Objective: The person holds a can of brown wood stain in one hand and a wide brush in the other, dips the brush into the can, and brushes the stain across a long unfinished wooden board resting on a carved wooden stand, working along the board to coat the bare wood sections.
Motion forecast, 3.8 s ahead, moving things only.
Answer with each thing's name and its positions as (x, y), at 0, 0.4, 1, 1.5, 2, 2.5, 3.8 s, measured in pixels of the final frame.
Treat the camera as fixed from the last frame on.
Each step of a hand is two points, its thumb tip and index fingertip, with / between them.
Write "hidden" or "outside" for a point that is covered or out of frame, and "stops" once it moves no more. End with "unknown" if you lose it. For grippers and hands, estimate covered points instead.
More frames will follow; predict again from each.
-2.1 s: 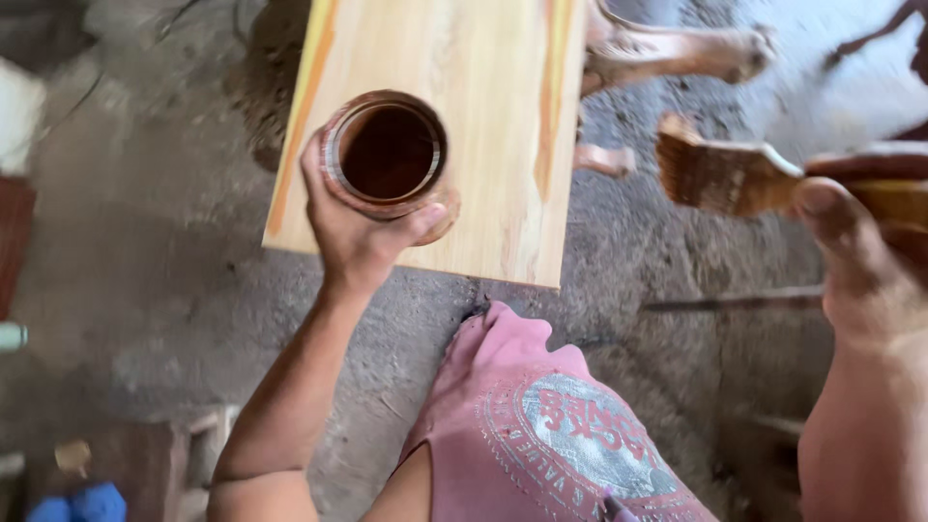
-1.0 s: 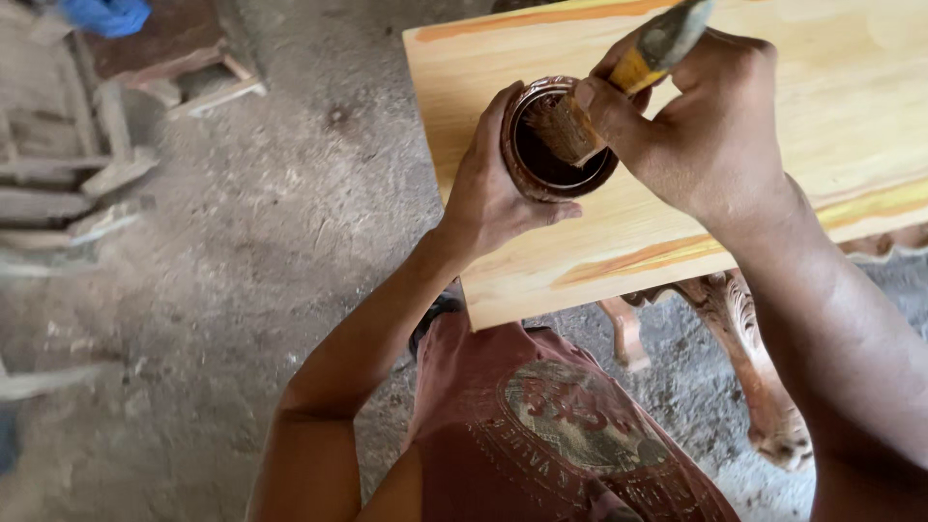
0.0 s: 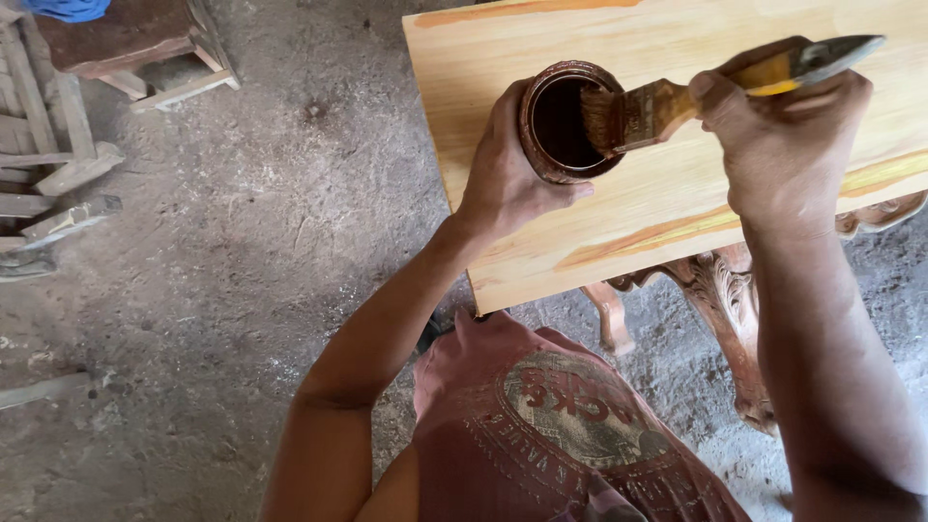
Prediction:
open can of brown wood stain: (573, 122) (584, 134) (584, 134) (588, 137) (580, 135) (573, 140) (563, 142)
wide paintbrush with yellow handle: (699, 96) (661, 96) (602, 112) (732, 85) (602, 111) (604, 108) (732, 121)
left hand: (589, 190)/(534, 81) (599, 198)/(541, 94) (600, 203)/(538, 97) (603, 201)/(544, 101) (596, 201)/(539, 101) (588, 204)/(530, 104) (584, 203)/(526, 104)
right hand: (698, 83)/(702, 83) (641, 96)/(648, 98) (570, 119)/(592, 117) (736, 71)/(734, 73) (575, 133)/(590, 127) (576, 120)/(588, 118) (749, 111)/(748, 113)

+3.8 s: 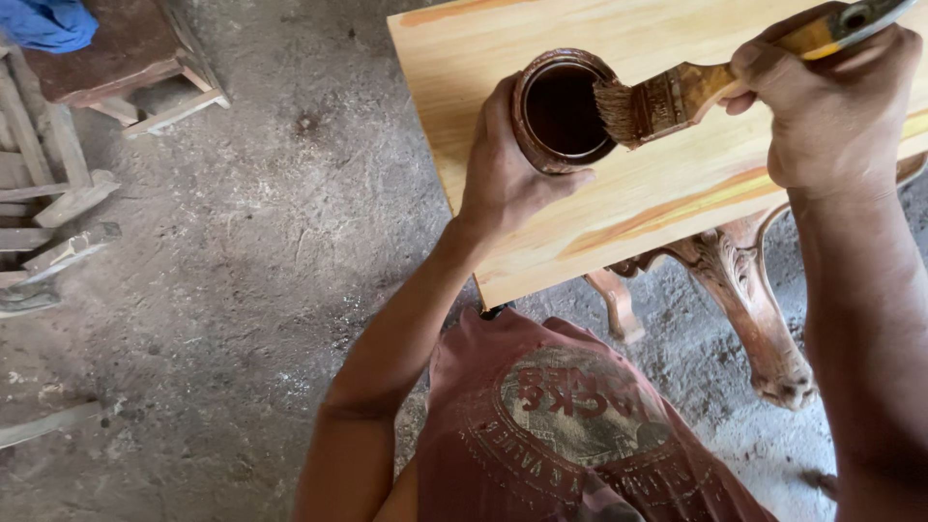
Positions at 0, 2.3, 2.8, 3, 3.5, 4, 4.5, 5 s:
open can of brown wood stain: (566, 112) (358, 245) (349, 259) (347, 255) (358, 251) (367, 225) (362, 228) (372, 219)
wide paintbrush with yellow handle: (740, 73) hidden (468, 51) (541, 198) (561, 234) (580, 325) (673, 302) (620, 320)
left hand: (590, 175)/(525, 73) (413, 268)/(302, 233) (405, 280)/(291, 249) (408, 273)/(288, 246) (411, 275)/(299, 240) (429, 268)/(326, 210) (422, 276)/(318, 214) (421, 275)/(318, 189)

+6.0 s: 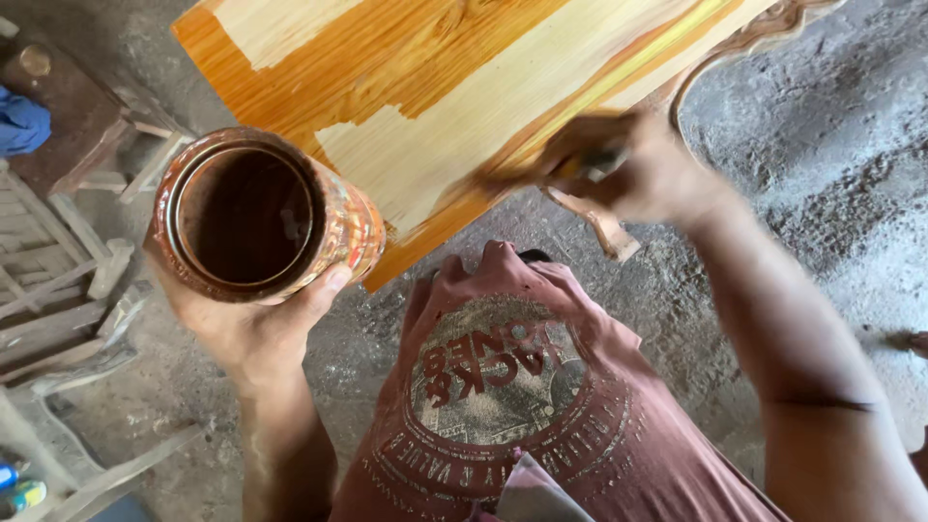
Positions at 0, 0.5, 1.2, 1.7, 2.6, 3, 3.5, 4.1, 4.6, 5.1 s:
open can of brown wood stain: (258, 216) (297, 196) (447, 139) (435, 106) (343, 159) (361, 160) (377, 158) (431, 144) (482, 145) (526, 165)
wide paintbrush with yellow handle: (548, 170) (590, 143) (500, 117) outside outside outside (688, 110) outside (806, 23) outside
left hand: (337, 265)/(194, 197) (382, 242)/(241, 180) (518, 185)/(394, 112) (490, 157)/(368, 82) (412, 204)/(291, 139) (428, 206)/(301, 140) (439, 211)/(326, 135) (492, 206)/(390, 120) (536, 211)/(438, 112) (569, 231)/(492, 116)
right hand: (558, 171)/(553, 163) (594, 160)/(596, 143) (476, 149)/(481, 129) outside unknown

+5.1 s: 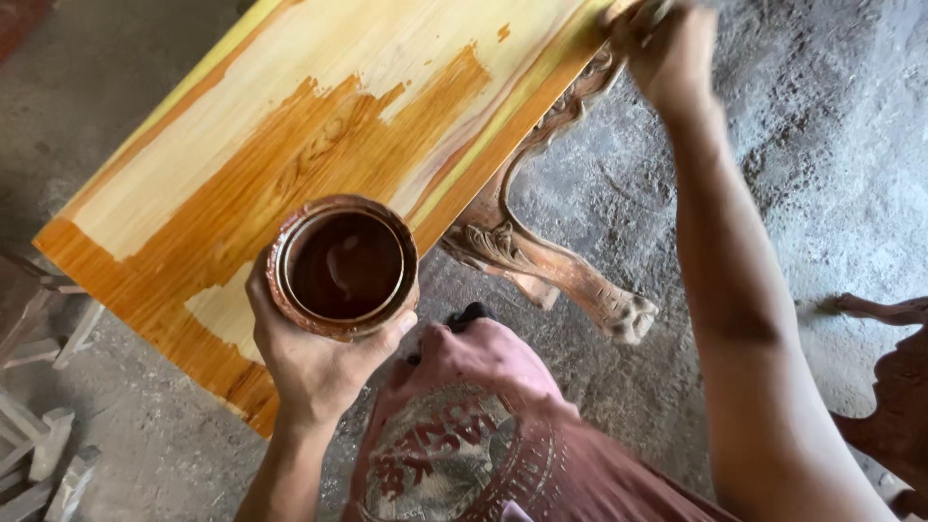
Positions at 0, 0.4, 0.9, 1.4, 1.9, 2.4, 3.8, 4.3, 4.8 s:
open can of brown wood stain: (342, 268) (406, 253) (523, 198) (576, 170) (574, 179) (558, 195) (242, 263) (175, 307) (130, 410)
wide paintbrush with yellow handle: (638, 17) outside outside outside outside outside (310, 138) outside (365, 11)
left hand: (406, 311)/(292, 239) (461, 301)/(353, 222) (573, 253)/(480, 161) (617, 221)/(548, 131) (619, 223)/(545, 138) (599, 240)/(524, 158) (320, 274)/(151, 279) (272, 314)/(109, 316) (234, 392)/(70, 439)
right hand: (640, 13)/(627, 47) outside outside outside unknown

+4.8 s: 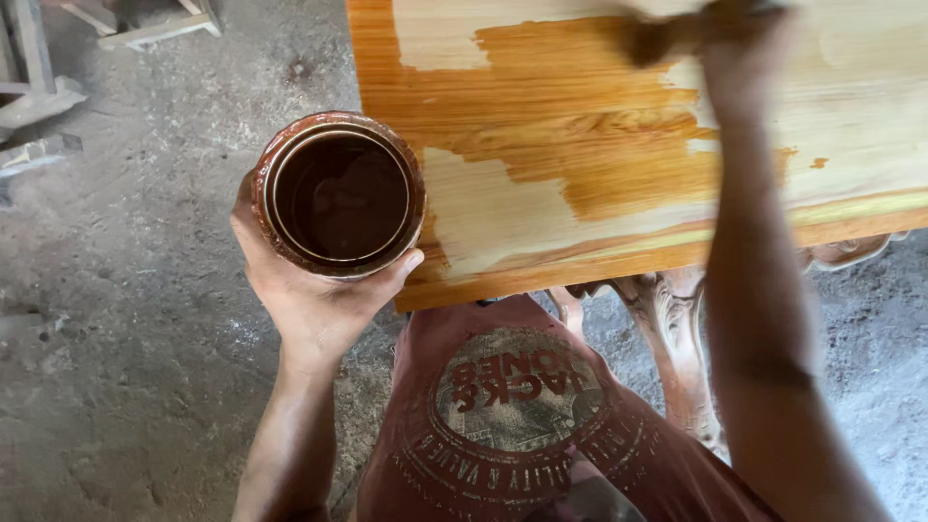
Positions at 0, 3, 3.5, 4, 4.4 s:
open can of brown wood stain: (341, 194) (395, 187) (389, 183) (377, 189) (389, 186)
wide paintbrush with yellow handle: (699, 29) (743, 66) (740, 105) (753, 181) (613, 241)
left hand: (417, 249)/(284, 177) (459, 241)/(358, 166) (452, 239)/(350, 162) (443, 244)/(338, 163) (449, 250)/(350, 157)
right hand: (699, 28)/(713, 24) (749, 62)/(753, 64) (738, 116)/(748, 110) (829, 171)/(790, 156) (610, 247)/(613, 244)

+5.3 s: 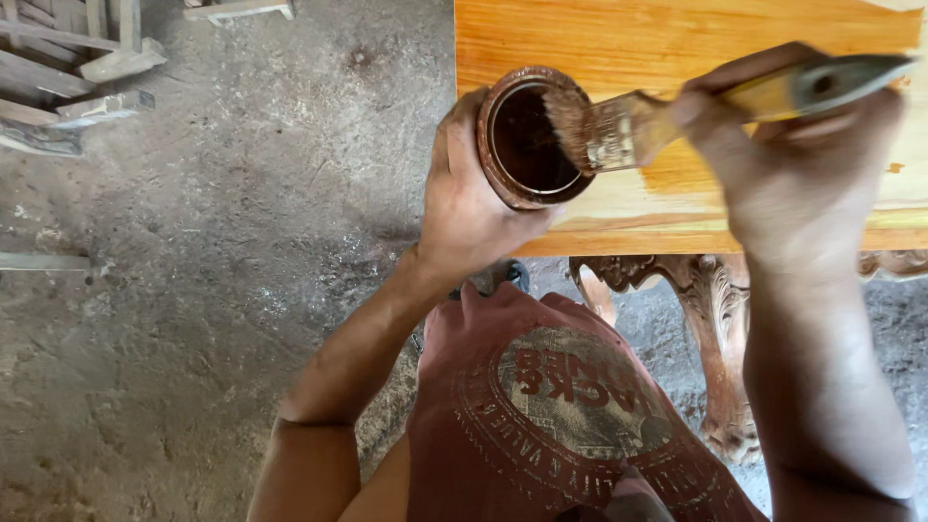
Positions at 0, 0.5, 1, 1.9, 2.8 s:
open can of brown wood stain: (536, 139) (430, 129) (348, 165) (350, 169) (341, 198)
wide paintbrush with yellow handle: (703, 110) (663, 186) (713, 219) (810, 195) (669, 107)
left hand: (561, 194)/(488, 93) (484, 194)/(383, 106) (417, 219)/(297, 152) (416, 224)/(302, 156) (401, 245)/(291, 186)
right hand: (686, 109)/(706, 101) (684, 174)/(677, 173) (724, 231)/(708, 219) (769, 186)/(751, 199) (648, 80)/(631, 96)

